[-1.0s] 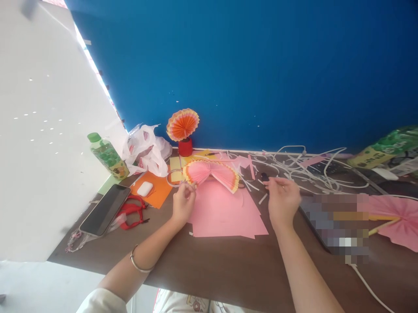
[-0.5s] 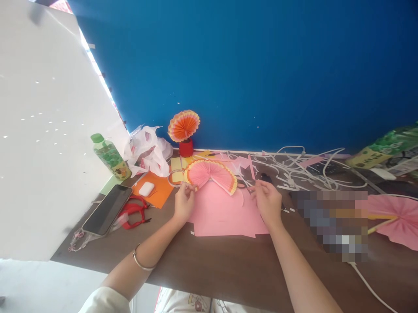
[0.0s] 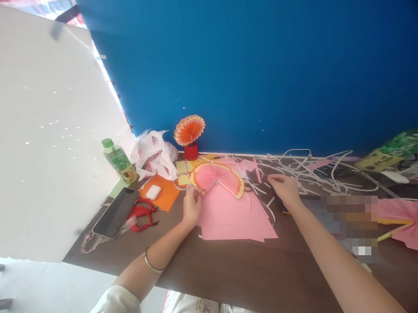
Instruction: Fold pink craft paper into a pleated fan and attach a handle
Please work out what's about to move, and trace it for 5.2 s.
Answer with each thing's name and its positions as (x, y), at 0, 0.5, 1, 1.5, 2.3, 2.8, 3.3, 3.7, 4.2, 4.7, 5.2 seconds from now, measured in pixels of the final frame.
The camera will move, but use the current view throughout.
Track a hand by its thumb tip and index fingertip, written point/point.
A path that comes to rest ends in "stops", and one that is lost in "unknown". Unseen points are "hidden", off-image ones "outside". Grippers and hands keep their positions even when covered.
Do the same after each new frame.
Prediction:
thin pink paper handle stick: hidden hidden (276, 163) (283, 168) (283, 170) (274, 191) (254, 204) (221, 214) (215, 195) (216, 193) (215, 203)
left hand: (200, 196)/(201, 195) (200, 196)/(201, 194) (201, 196)/(201, 194) (201, 195)/(200, 194) (202, 194)/(201, 194) (202, 193)/(200, 193) (199, 195)/(203, 194) (213, 202)/(212, 203) (207, 209)/(210, 211) (207, 207)/(208, 208) (204, 214)/(201, 217)
right hand: (270, 179)/(270, 178) (262, 173)/(264, 174) (289, 169)/(287, 170) (291, 176)/(293, 172) (296, 174)/(299, 177) (282, 196)/(278, 197) (261, 215)/(257, 210) (222, 230)/(215, 225) (289, 199)/(278, 196) (246, 184)/(238, 184) (228, 184)/(225, 186)

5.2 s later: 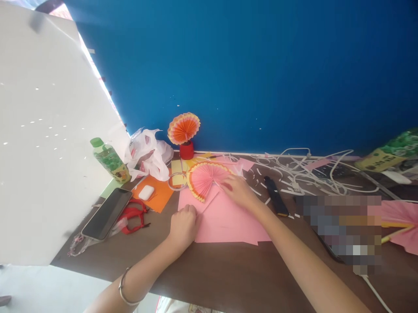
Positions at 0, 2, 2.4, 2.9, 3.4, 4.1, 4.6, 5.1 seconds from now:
thin pink paper handle stick: (208, 203) (205, 196) (200, 196) (193, 189) (198, 192) (195, 185) (198, 188) (191, 192)
left hand: (196, 215)/(194, 217) (200, 207)/(197, 212) (191, 208)/(190, 211) (182, 193)/(181, 192) (196, 191)/(197, 190) (188, 186)/(191, 186) (194, 190)/(197, 185) (198, 189)/(203, 189)

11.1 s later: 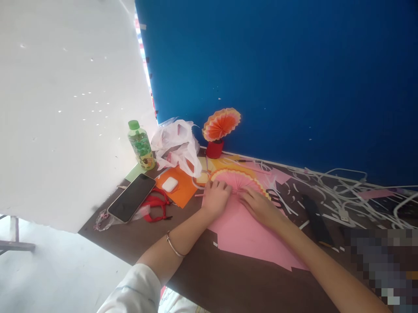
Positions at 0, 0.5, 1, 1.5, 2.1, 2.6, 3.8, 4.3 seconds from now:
thin pink paper handle stick: (213, 194) (213, 194) (213, 194) (214, 194) (213, 196) hidden (218, 211) (209, 204)
left hand: (224, 193)/(227, 192) (222, 193)/(228, 191) (224, 192)/(227, 192) (224, 193)/(227, 192) (223, 194)/(228, 192) (228, 198)/(235, 197) (258, 220)/(260, 229) (269, 217)/(263, 219)
right hand: (242, 198)/(235, 196) (250, 206)/(242, 204) (242, 193)/(240, 195) (243, 195)/(241, 197) (258, 210)/(263, 204) (266, 211)/(263, 213) (267, 216)/(266, 221) (266, 214)/(263, 215)

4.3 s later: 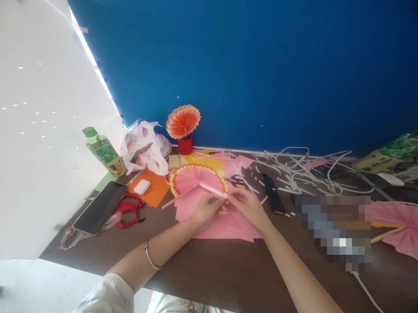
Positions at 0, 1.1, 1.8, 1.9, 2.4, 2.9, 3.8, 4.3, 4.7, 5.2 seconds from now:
thin pink paper handle stick: (178, 197) (182, 196) (184, 194) (184, 195) (185, 196) (183, 199) (186, 206) stops

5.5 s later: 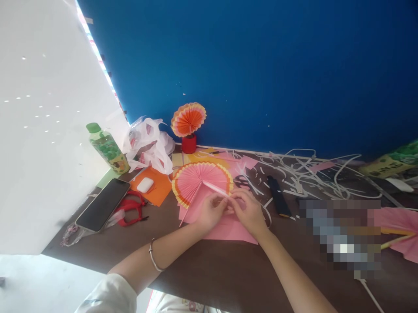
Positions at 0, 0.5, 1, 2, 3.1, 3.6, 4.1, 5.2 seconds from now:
left hand: (233, 198)/(229, 201) (232, 198)/(231, 202) (231, 196)/(228, 201) (232, 200)/(230, 203) (232, 199)/(232, 203) (232, 201)/(231, 206) (224, 200)/(226, 205) (185, 171)/(185, 173)
right hand: (232, 198)/(232, 200) (230, 190)/(230, 193) (233, 195)/(231, 194) (232, 198)/(229, 196) (231, 201)/(230, 197) (229, 201)/(229, 198) (228, 202)/(227, 201) (235, 200)/(231, 192)

